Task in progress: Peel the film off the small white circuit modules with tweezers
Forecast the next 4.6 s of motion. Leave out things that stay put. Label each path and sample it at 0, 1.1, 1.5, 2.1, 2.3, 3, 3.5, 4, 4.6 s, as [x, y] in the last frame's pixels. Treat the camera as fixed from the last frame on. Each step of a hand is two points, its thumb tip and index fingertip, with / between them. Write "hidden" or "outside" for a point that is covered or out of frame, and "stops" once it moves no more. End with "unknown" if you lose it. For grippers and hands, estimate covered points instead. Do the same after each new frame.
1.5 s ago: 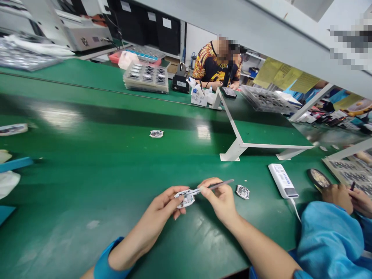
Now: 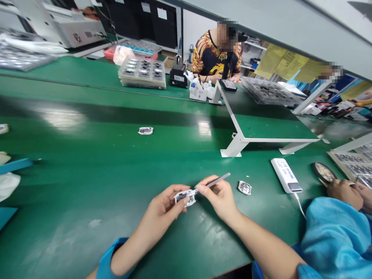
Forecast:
left hand: [192, 198]/[189, 191] [192, 198]/[191, 190] [191, 192]/[189, 190] [187, 192]/[191, 190] [187, 194]/[190, 190] [189, 197]/[191, 193] [189, 198]/[192, 194] [189, 198]/[192, 194] [190, 201]/[192, 192]

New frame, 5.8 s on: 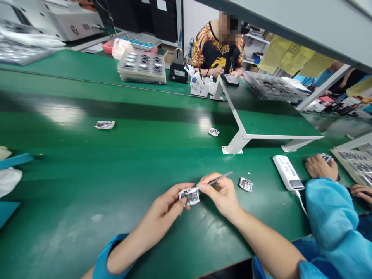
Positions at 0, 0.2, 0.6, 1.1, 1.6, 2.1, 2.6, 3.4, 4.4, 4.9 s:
metal tweezers: [210, 183] [210, 183] [211, 180] [211, 183] [212, 197] [215, 186] [210, 184] [212, 194] [209, 186] [209, 185]
left hand: [189, 197]/[193, 189] [189, 196]/[193, 189] [185, 189]/[191, 188] [187, 188]/[190, 192] [187, 188]/[191, 192] [188, 189]/[191, 193] [189, 189]/[191, 193] [190, 190]/[190, 195] stops
right hand: [199, 186]/[201, 186] [199, 186]/[201, 186] [201, 182]/[202, 181] [197, 187]/[198, 185] [195, 197]/[197, 196] [203, 185]/[203, 186] [198, 187]/[198, 186] [196, 197]/[196, 198] [197, 191]/[198, 190] [197, 189]/[198, 188]

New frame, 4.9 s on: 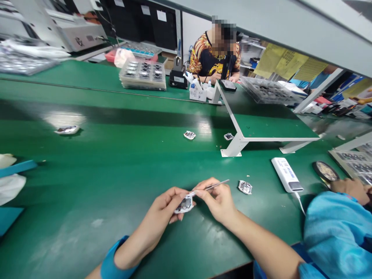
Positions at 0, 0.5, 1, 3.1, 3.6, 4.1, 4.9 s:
metal tweezers: [208, 188] [206, 188] [204, 190] hidden hidden [200, 189] [210, 186]
small white circuit module: [184, 205] [185, 201] [183, 202] hidden [228, 174] stops
small white circuit module: [229, 136] [229, 136] [229, 136] [229, 136] [225, 133] [221, 134] [187, 197]

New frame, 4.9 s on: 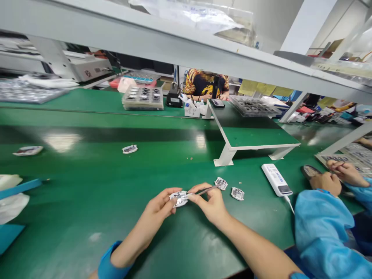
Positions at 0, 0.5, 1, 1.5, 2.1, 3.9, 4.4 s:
metal tweezers: [201, 191] [199, 191] [202, 188] [201, 188] [202, 189] [208, 187] [217, 195]
small white circuit module: [179, 199] [177, 199] [177, 199] [180, 200] [180, 200] hidden [187, 206]
left hand: [181, 197]/[181, 192] [179, 197]/[182, 196] [183, 197]/[182, 197] [185, 202]/[184, 198] [185, 204]/[185, 199] unknown
right hand: [190, 196]/[190, 194] [188, 195]/[190, 193] [191, 192]/[192, 191] [190, 192]/[192, 192] [191, 191]/[193, 191] [196, 190]/[198, 189] [219, 201]/[214, 194]

